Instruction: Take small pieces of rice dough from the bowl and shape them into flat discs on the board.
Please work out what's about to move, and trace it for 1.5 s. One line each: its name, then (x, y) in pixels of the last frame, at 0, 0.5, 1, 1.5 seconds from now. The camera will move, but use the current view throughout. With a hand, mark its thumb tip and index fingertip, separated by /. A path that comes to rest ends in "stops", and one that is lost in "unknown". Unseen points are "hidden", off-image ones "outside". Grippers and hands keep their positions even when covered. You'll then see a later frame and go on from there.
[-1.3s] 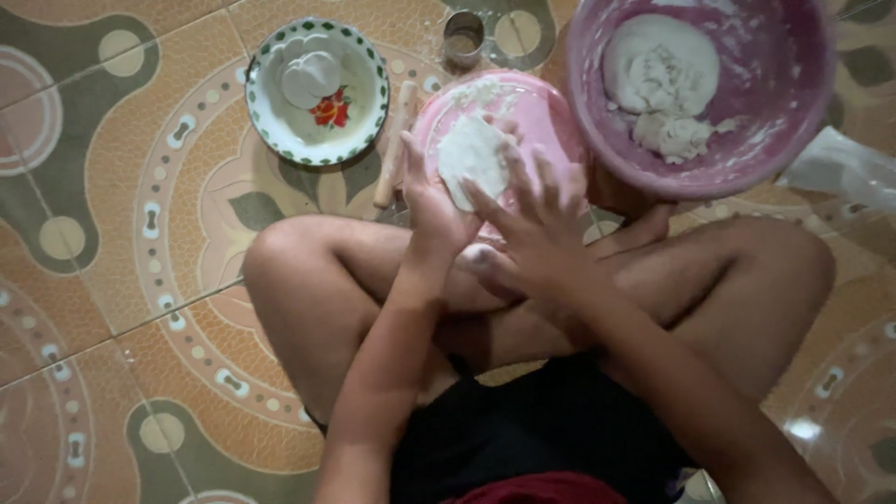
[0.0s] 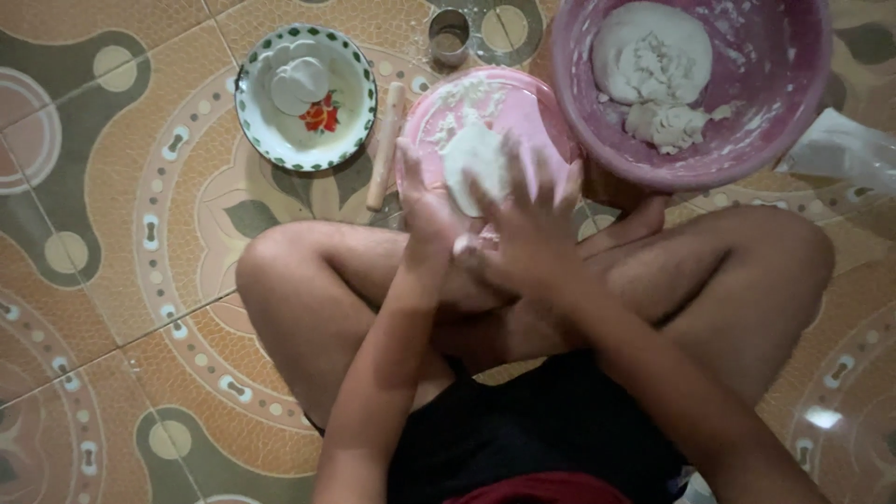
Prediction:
flattened white rice dough disc: (475, 165) (481, 167) (514, 165) (456, 153)
left hand: (393, 137)/(479, 114) (382, 139)/(480, 109) (429, 138)/(506, 131) (373, 121)/(408, 81)
right hand: (448, 255)/(461, 176) (502, 196)/(526, 134) (539, 167)/(546, 158) (553, 86)/(550, 94)

